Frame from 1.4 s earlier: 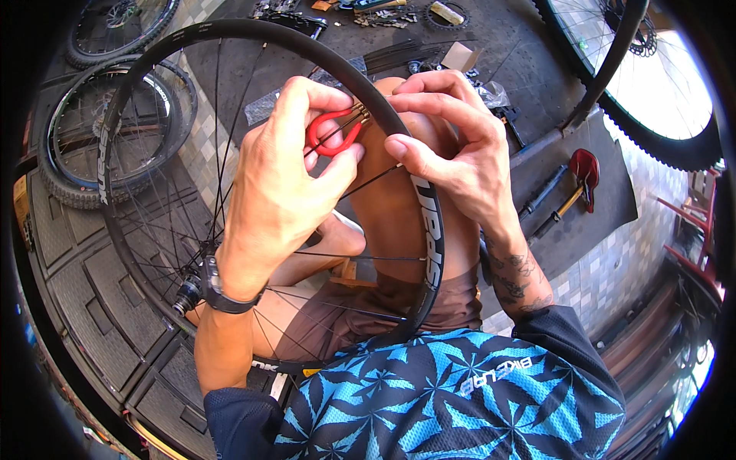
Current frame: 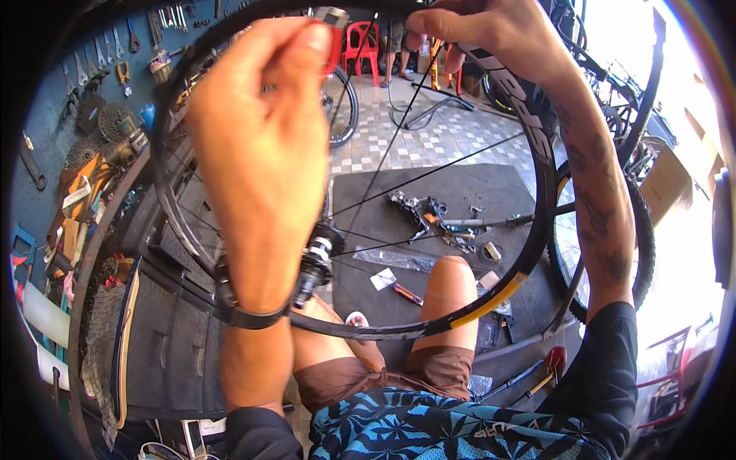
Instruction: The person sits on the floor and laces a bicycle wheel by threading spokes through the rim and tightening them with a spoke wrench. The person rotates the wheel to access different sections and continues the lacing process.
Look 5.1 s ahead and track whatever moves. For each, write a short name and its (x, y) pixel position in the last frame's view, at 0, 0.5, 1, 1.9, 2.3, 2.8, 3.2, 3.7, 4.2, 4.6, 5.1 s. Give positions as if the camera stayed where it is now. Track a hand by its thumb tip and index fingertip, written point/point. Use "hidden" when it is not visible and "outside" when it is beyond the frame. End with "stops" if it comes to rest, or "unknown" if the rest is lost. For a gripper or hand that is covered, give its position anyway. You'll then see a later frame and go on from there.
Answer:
black spoked bicycle wheel without tire: (351, 184) (363, 157) (380, 145) (373, 147) (371, 148) (375, 146) (377, 147) (375, 145) (370, 148) stops
red spoke wrench: (330, 40) outside (377, 20) (396, 67) (387, 61) (374, 63) (368, 56) (373, 54) (373, 56) (380, 61) (377, 53)
left hand: (314, 18)/(317, 22) outside (381, 9)/(377, 20) (365, 22)/(372, 19) (366, 23)/(372, 17) (359, 24)/(367, 18) (355, 21)/(364, 18) (361, 21)/(369, 19) (355, 23)/(363, 20) (360, 20)/(370, 11) (358, 19)/(369, 13)
right hand: (419, 21)/(398, 4) (390, 14)/outside (375, 37)/(390, 29) (393, 86)/(394, 80) (419, 70)/(394, 65) (407, 69)/(380, 66) (397, 60)/(376, 58) (399, 54)/(376, 50) (382, 60)/(372, 65) (358, 65)/(368, 66) (387, 66)/(385, 64)

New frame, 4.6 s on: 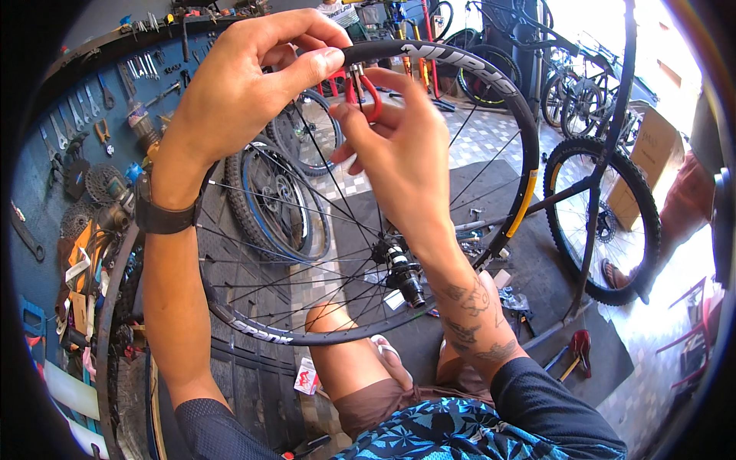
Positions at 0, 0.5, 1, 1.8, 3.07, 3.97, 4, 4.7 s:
black spoked bicycle wheel without tire: (368, 195) (367, 200) (367, 203) (357, 198) (270, 249) (279, 300) (277, 300) (274, 294)
red spoke wrench: (361, 94) (358, 89) (363, 94) (360, 98) (500, 225) (504, 249) (503, 248) (510, 245)
left hand: (333, 56)/(341, 43) (331, 56)/(341, 45) (332, 56)/(341, 44) (332, 56)/(341, 43) (191, 131)/(185, 124) (255, 249)/(248, 243) (251, 245)/(246, 241) (55, 251)/(55, 256)
right hand: (339, 105)/(349, 101) (371, 103)/(368, 99) (394, 94)/(371, 94) (383, 92)/(369, 95) (507, 222)/(502, 216) (511, 245)/(507, 242) (509, 244)/(505, 241) (519, 245)/(515, 243)

